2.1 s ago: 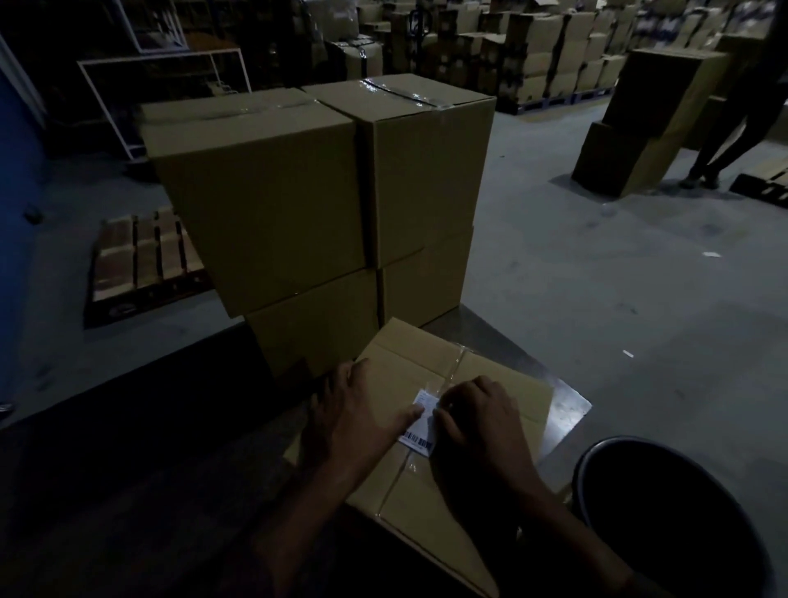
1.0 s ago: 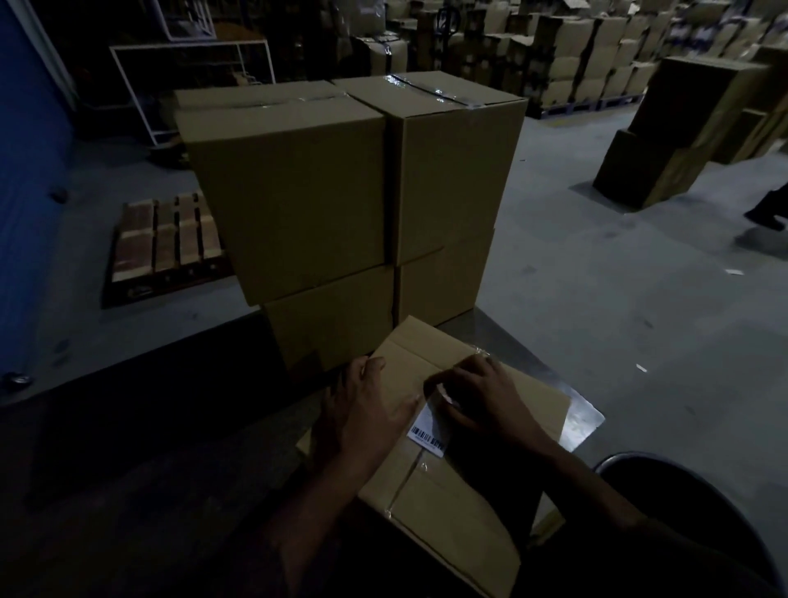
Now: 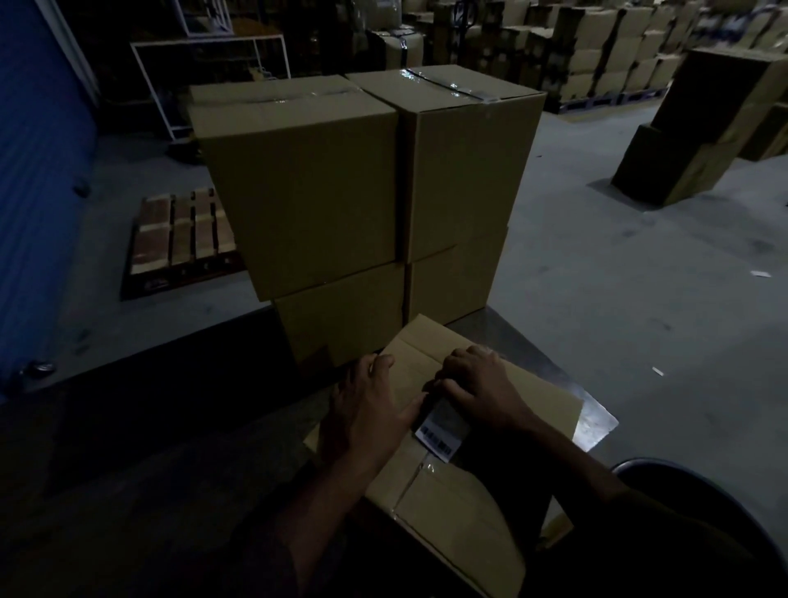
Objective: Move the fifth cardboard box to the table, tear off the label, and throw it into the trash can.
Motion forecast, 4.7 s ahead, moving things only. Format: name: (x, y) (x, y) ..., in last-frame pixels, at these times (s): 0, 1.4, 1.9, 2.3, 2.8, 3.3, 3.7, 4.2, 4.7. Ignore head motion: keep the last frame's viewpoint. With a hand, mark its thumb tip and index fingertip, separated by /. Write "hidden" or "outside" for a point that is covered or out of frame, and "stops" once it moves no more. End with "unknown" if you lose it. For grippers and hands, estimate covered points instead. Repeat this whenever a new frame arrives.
brown cardboard box: (446, 449) (423, 427) (423, 427) (423, 427) (427, 448) (425, 449) (413, 453) (277, 474) (184, 410)
white barcode label: (442, 430) (669, 532) outside hidden hidden hidden hidden hidden hidden
left hand: (424, 384)/(390, 351) (616, 450)/(613, 413) (727, 567)/(706, 503) (712, 518)/(693, 470) (456, 441)/(448, 413) (424, 457)/(411, 444) (388, 476)/(312, 456) (192, 521)/(155, 499) (23, 455)/(7, 431)
right hand: (434, 373)/(441, 386) (703, 532)/(695, 539) outside (677, 552)/(703, 556) (479, 445)/(471, 418) (443, 474)/(425, 432) (500, 391)/(504, 358) (349, 465)/(362, 402) (168, 404)/(203, 346)

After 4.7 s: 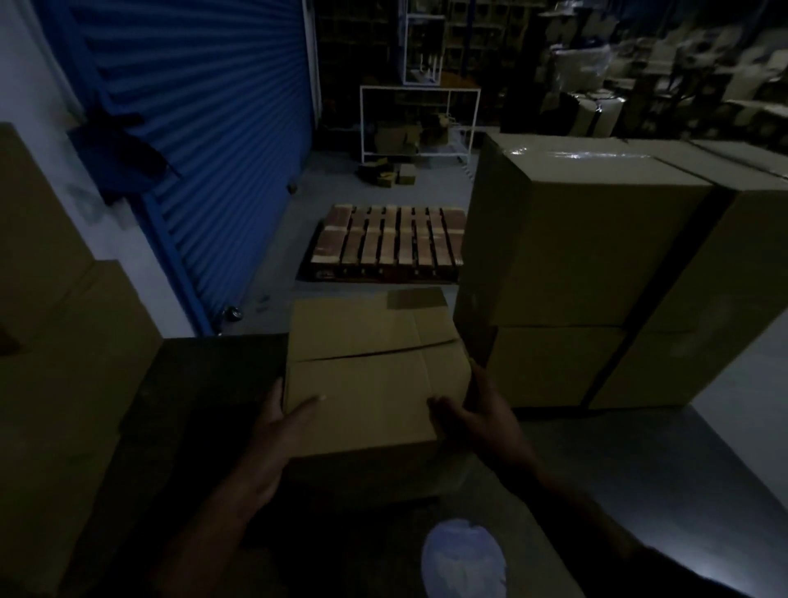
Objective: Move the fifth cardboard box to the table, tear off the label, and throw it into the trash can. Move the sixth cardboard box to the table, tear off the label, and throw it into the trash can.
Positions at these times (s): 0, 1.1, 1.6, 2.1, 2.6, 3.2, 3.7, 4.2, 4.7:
brown cardboard box: (376, 395) (416, 338) (401, 335) stops
brown cardboard box: (43, 481) (43, 481) (43, 481) (43, 481) outside (58, 501) (307, 479) (510, 499) (560, 487)
white barcode label: hidden hidden outside outside outside outside (288, 534) (615, 550) (682, 507)
left hand: (323, 390)/(306, 366) (374, 322)/(350, 312) (329, 350)/(321, 344) (35, 431)/(27, 427) outside outside (190, 523)/(150, 513) (504, 498)/(437, 460) (608, 494)/(550, 398)
right hand: (436, 393)/(457, 352) (441, 354)/(437, 346) (363, 357)/(362, 348) (122, 411)/(119, 424) outside outside (330, 571)/(378, 503) (643, 579)/(668, 550) (685, 523)/(702, 493)

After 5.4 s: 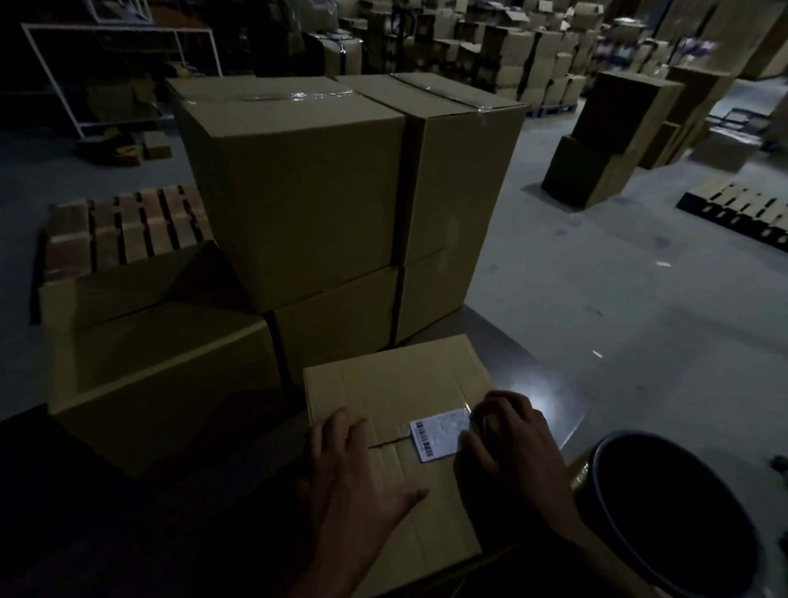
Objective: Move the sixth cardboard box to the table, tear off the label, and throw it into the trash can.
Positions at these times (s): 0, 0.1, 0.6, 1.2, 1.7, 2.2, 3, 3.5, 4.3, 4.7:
brown cardboard box: (400, 456) (401, 454) (407, 459) (399, 461) (402, 462) (400, 462) (411, 454) (439, 455) (437, 464) (437, 462)
white barcode label: (441, 434) (441, 434) (452, 434) (459, 438) (457, 439) (446, 434) (442, 423) (453, 412) (446, 410) (447, 409)
left hand: (432, 478)/(371, 409) (431, 479)/(378, 430) (434, 432)/(402, 416) (432, 434)/(398, 416) (429, 435)/(396, 418) (430, 438)/(396, 420) (380, 392)/(338, 349) (402, 437)/(343, 388) (461, 417)/(408, 372) (464, 416)/(408, 372)
right hand: (463, 427)/(474, 411) (465, 430)/(475, 410) (456, 428)/(461, 420) (466, 421)/(470, 413) (463, 433)/(471, 432) (457, 436)/(460, 420) (505, 456)/(514, 430) (484, 388)/(476, 372) (452, 392)/(451, 382) (446, 393)/(446, 385)

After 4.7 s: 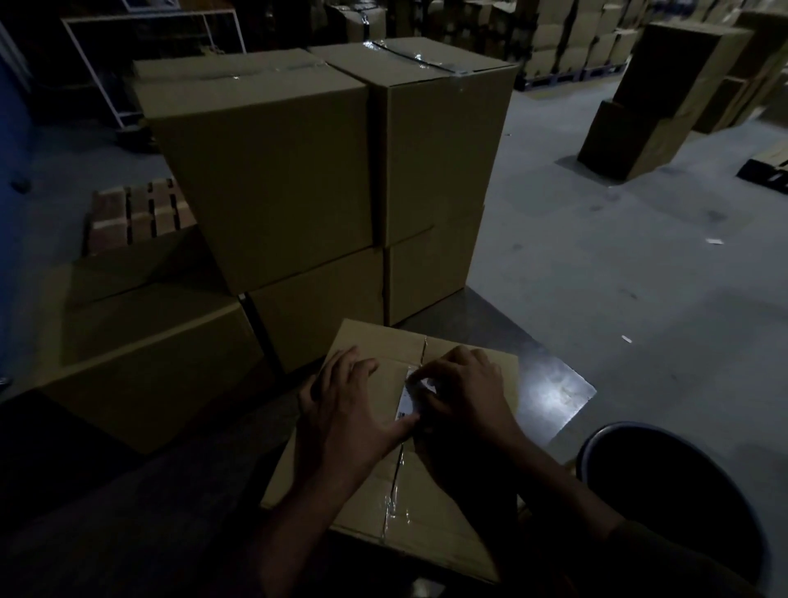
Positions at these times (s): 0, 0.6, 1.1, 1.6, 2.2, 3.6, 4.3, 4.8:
brown cardboard box: (404, 446) (402, 447) (400, 447) (412, 446) (445, 443) stops
left hand: (423, 403)/(375, 356) (422, 403)/(375, 355) (425, 405)/(373, 353) (386, 392)/(348, 350) (385, 475)/(346, 465) (372, 384)/(360, 360) (374, 382)/(364, 364) (372, 381)/(367, 362)
right hand: (410, 378)/(413, 370) (420, 383)/(424, 370) (427, 381)/(437, 376) (473, 411)/(497, 396) (434, 360)/(438, 347) (393, 402)/(420, 383) (408, 376)/(427, 378) (404, 370)/(421, 380)

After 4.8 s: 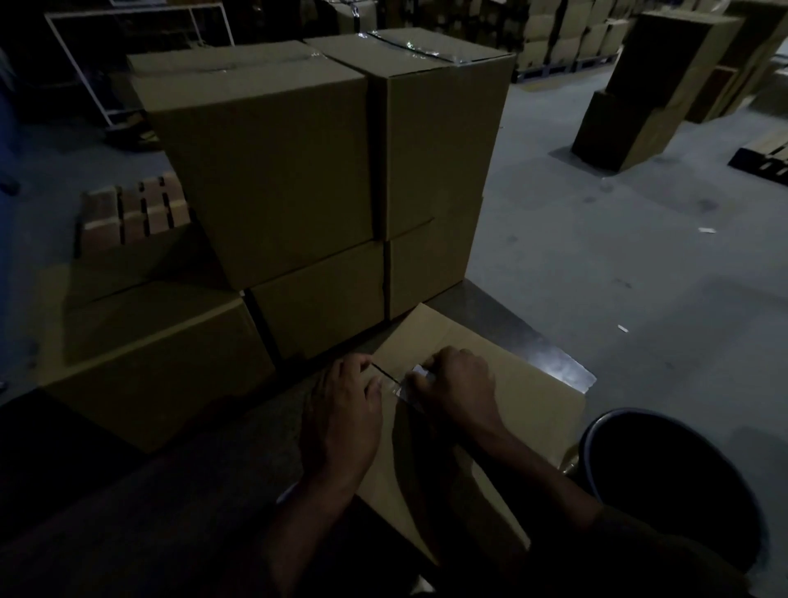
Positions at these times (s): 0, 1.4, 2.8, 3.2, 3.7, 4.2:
brown cardboard box: (453, 429) (420, 404) (444, 420) (429, 397) (417, 392) (367, 410)
white barcode label: (422, 372) (509, 362) hidden hidden hidden hidden
left hand: (378, 374)/(372, 355) (433, 327)/(428, 328) (567, 393)/(561, 368) (413, 385)/(403, 355) (402, 408)/(359, 364) (302, 495)/(273, 447)
right hand: (409, 361)/(426, 371) (523, 371)/(512, 368) (567, 398)/(559, 389) (422, 397)/(422, 357) (482, 410)/(483, 400) (438, 420)/(469, 364)

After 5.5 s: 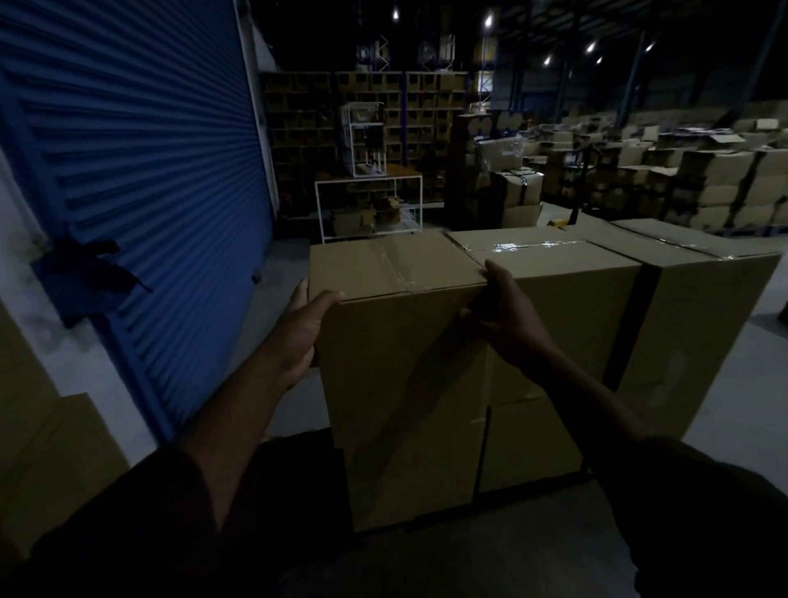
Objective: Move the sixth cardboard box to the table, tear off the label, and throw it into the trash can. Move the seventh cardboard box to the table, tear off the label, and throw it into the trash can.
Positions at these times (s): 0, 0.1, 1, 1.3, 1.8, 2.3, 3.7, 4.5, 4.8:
brown cardboard box: (18, 382) (18, 382) (18, 382) (18, 382) (18, 382) outside outside outside outside
white barcode label: hidden hidden hidden outside outside outside (61, 455) outside (598, 594)
left hand: (345, 291)/(333, 271) (347, 293)/(331, 271) (347, 307)/(306, 286) (324, 383)/(274, 349) (24, 538)/outside outside outside outside outside
right hand: (467, 312)/(486, 256) (466, 313)/(480, 263) (438, 333)/(449, 301) (335, 389)/(335, 367) (68, 530)/(60, 503) outside (187, 579)/(245, 495) outside outside

